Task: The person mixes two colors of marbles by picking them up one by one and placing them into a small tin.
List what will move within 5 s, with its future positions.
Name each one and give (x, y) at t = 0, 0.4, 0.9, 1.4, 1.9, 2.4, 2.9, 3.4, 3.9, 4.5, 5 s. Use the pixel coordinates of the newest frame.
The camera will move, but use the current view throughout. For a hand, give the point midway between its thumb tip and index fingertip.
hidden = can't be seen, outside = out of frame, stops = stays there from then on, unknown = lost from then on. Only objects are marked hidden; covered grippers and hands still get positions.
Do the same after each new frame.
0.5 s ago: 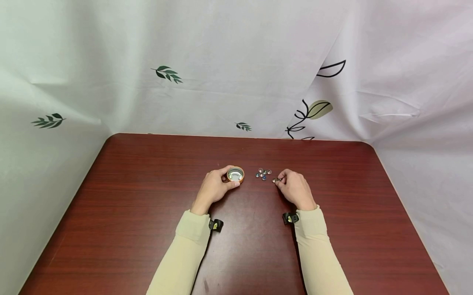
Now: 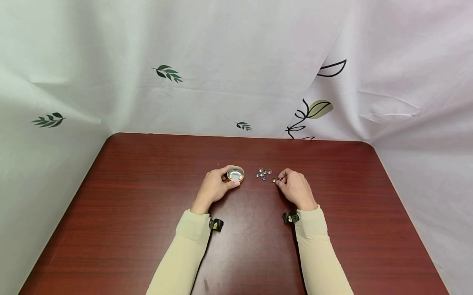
green glass marble: (279, 180) (278, 180) (279, 179) (276, 177) (271, 175) (264, 174) (257, 174) (250, 173) (244, 174) (241, 174) (240, 174)
right hand: (276, 182) (277, 182) (277, 180) (274, 178) (270, 177) (261, 176) (253, 176) (246, 176) (241, 177) (237, 176) (236, 177)

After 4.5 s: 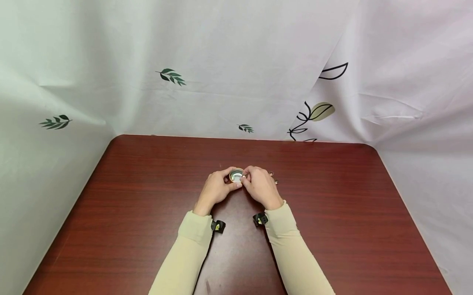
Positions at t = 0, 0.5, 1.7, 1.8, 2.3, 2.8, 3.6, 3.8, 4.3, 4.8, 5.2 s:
right hand: (239, 178) (238, 179) (241, 178) (242, 178) (246, 180) (253, 179) (262, 181) (264, 181) (270, 181) (274, 183) (275, 184)

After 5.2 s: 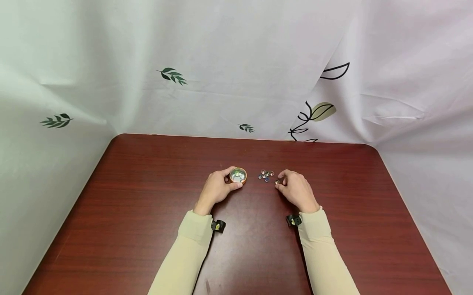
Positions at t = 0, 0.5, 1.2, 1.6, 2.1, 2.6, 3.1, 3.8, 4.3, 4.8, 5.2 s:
green glass marble: (276, 183) (276, 183) (277, 182) (277, 182) (275, 180) (270, 179) (265, 178) (259, 177) (254, 177) (253, 176) (250, 176)
right hand: (275, 183) (275, 184) (275, 184) (275, 184) (272, 183) (267, 182) (263, 181) (255, 180) (251, 180) (250, 180) (246, 178)

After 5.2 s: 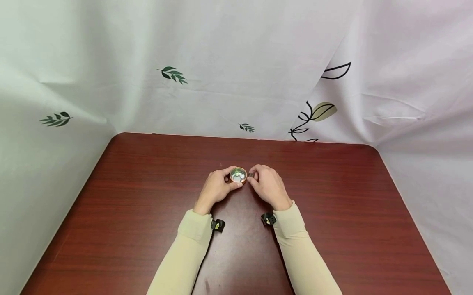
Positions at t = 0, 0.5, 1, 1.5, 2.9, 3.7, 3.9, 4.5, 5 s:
right hand: (246, 178) (242, 178) (239, 178) (237, 177) (238, 177) (242, 177) (244, 176) (249, 176) (256, 174)

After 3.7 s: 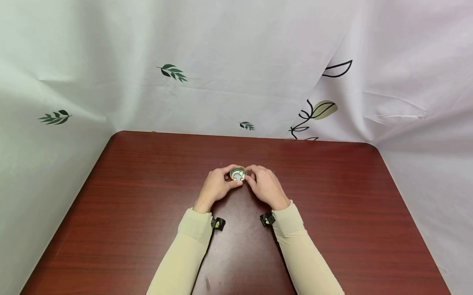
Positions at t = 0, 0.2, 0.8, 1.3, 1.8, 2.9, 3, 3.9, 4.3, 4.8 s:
right hand: (242, 175) (244, 175) (249, 175) (256, 173) (259, 172) (261, 173) (261, 173) (266, 172) (266, 173) (267, 179)

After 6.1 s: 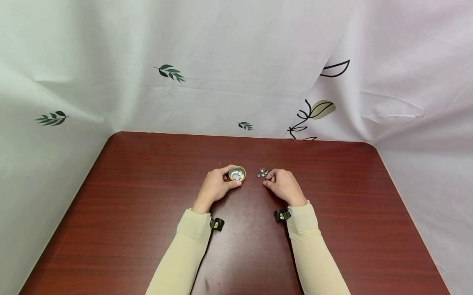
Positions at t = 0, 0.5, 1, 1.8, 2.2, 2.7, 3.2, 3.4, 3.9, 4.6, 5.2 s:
blue glass marble: (265, 179) (265, 180) (262, 178) (258, 177) (254, 177) (250, 177) (247, 177) (245, 177) (246, 175) (243, 174) (240, 174)
right hand: (263, 183) (262, 183) (260, 181) (255, 181) (251, 180) (248, 180) (244, 180) (243, 180) (244, 178) (238, 177) (236, 176)

